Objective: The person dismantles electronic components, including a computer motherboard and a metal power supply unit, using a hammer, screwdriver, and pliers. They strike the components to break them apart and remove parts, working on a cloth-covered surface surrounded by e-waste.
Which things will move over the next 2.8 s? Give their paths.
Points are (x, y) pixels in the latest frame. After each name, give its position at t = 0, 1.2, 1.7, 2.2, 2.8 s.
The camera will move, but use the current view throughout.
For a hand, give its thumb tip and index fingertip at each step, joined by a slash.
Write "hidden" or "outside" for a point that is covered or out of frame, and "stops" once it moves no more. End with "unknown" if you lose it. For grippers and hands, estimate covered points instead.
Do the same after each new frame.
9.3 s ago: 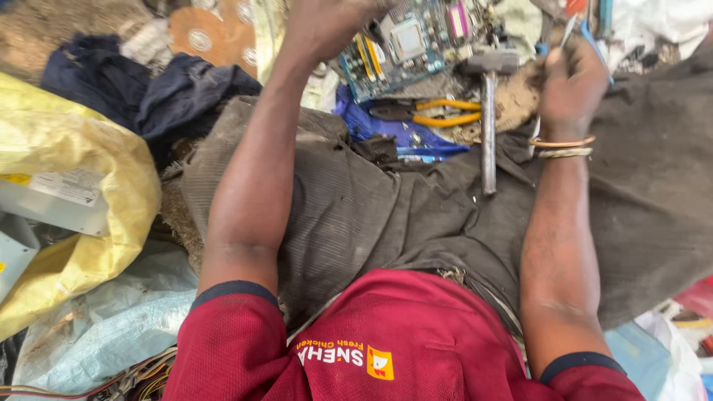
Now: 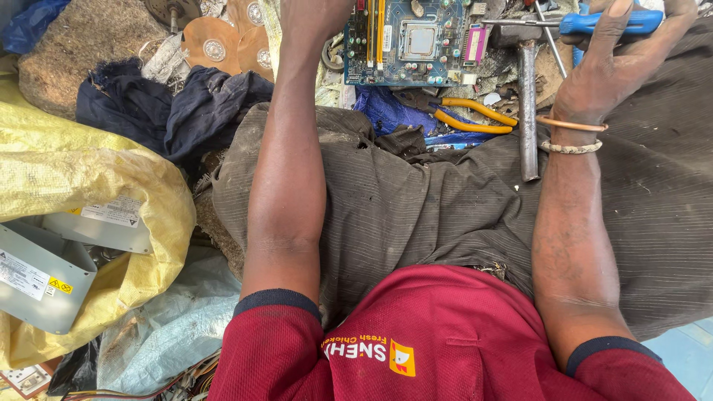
steel-handled hammer: (527, 95) (527, 95) (528, 40) (525, 43) (525, 88)
blue-handled screwdriver: (590, 22) (596, 21) (578, 36) stops
right hand: (620, 9)/outside (566, 45)/(569, 30) (489, 75)/(498, 61) (480, 84)/(488, 65) (506, 107)/(527, 86)

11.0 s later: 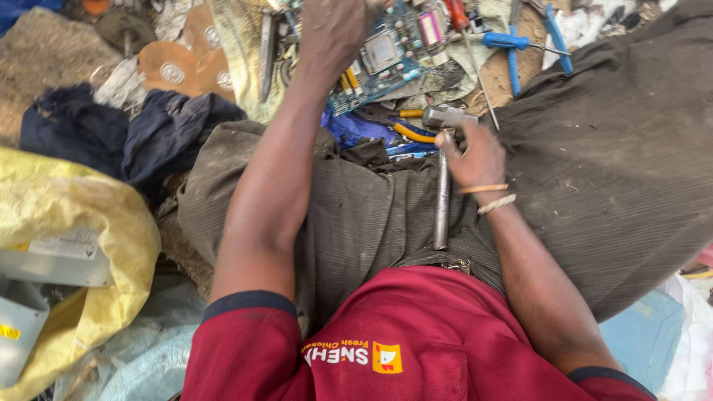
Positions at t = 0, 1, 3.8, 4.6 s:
blue computer motherboard: hidden (379, 72) (376, 90) (359, 55)
blue-handled pliers: (535, 28) (563, 60) (419, 154) (435, 186)
right hand: (443, 137)/(460, 121) (554, 33)/(565, 33) (407, 168)/(392, 169) (486, 105)/(464, 85)

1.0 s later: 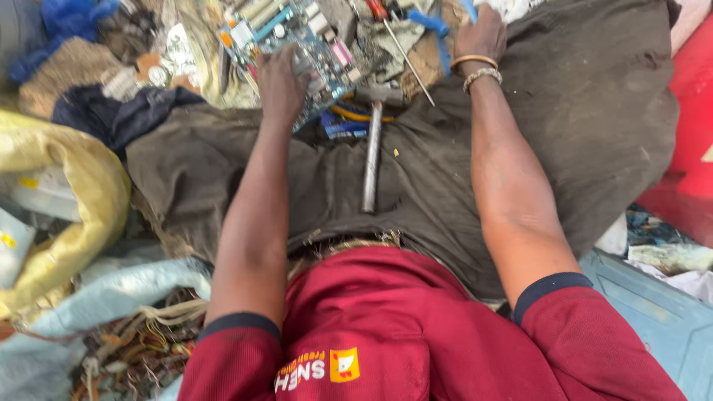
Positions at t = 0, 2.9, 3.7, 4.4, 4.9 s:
blue computer motherboard: (299, 56) (305, 74) (272, 40) stops
blue-handled pliers: (455, 20) (317, 113) (291, 103) stops
left hand: (309, 72)/(297, 37) (254, 29)/(263, 30) (352, 88)/(348, 34) (136, 35)/(133, 37) (156, 21)/(148, 19)
right hand: (464, 6)/(477, 4) (330, 138)/(326, 144) (360, 58)/(357, 52) outside (339, 118)/(336, 105)

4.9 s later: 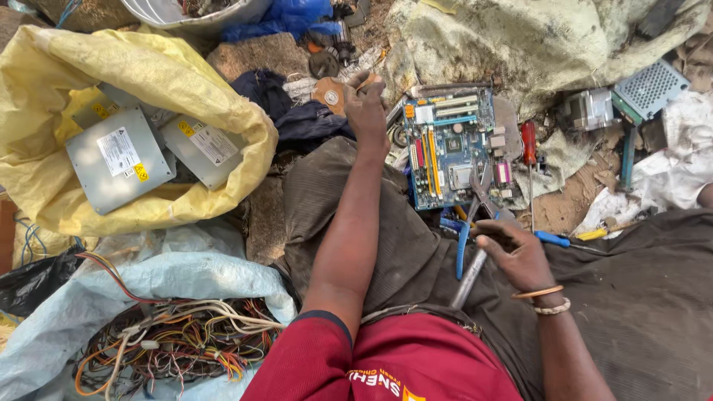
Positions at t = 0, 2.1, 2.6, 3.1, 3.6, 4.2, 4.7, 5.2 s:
blue computer motherboard: (455, 147) (438, 177) (456, 132) stops
blue-handled screwdriver: (557, 241) (548, 244) (569, 211) (545, 196) (526, 185) (546, 167) (553, 155) (548, 146)
teal-handled hammer: (627, 156) hidden hidden hidden hidden (637, 156) (607, 219) (570, 181)
left hand: (378, 82)/(367, 74) (413, 134)/(400, 139) (530, 218)/(544, 185) (500, 157)/(497, 152) (519, 198)/(525, 187) (555, 176)/(550, 164) (556, 164)/(548, 152) (555, 156)/(544, 148)
right hand: (480, 238)/(478, 224) (543, 254)/(547, 236) (561, 227)/(581, 217) (569, 213)/(575, 215) (589, 180)/(608, 172) (631, 177)/(636, 174) (610, 238)/(609, 239) (561, 209)/(559, 216)

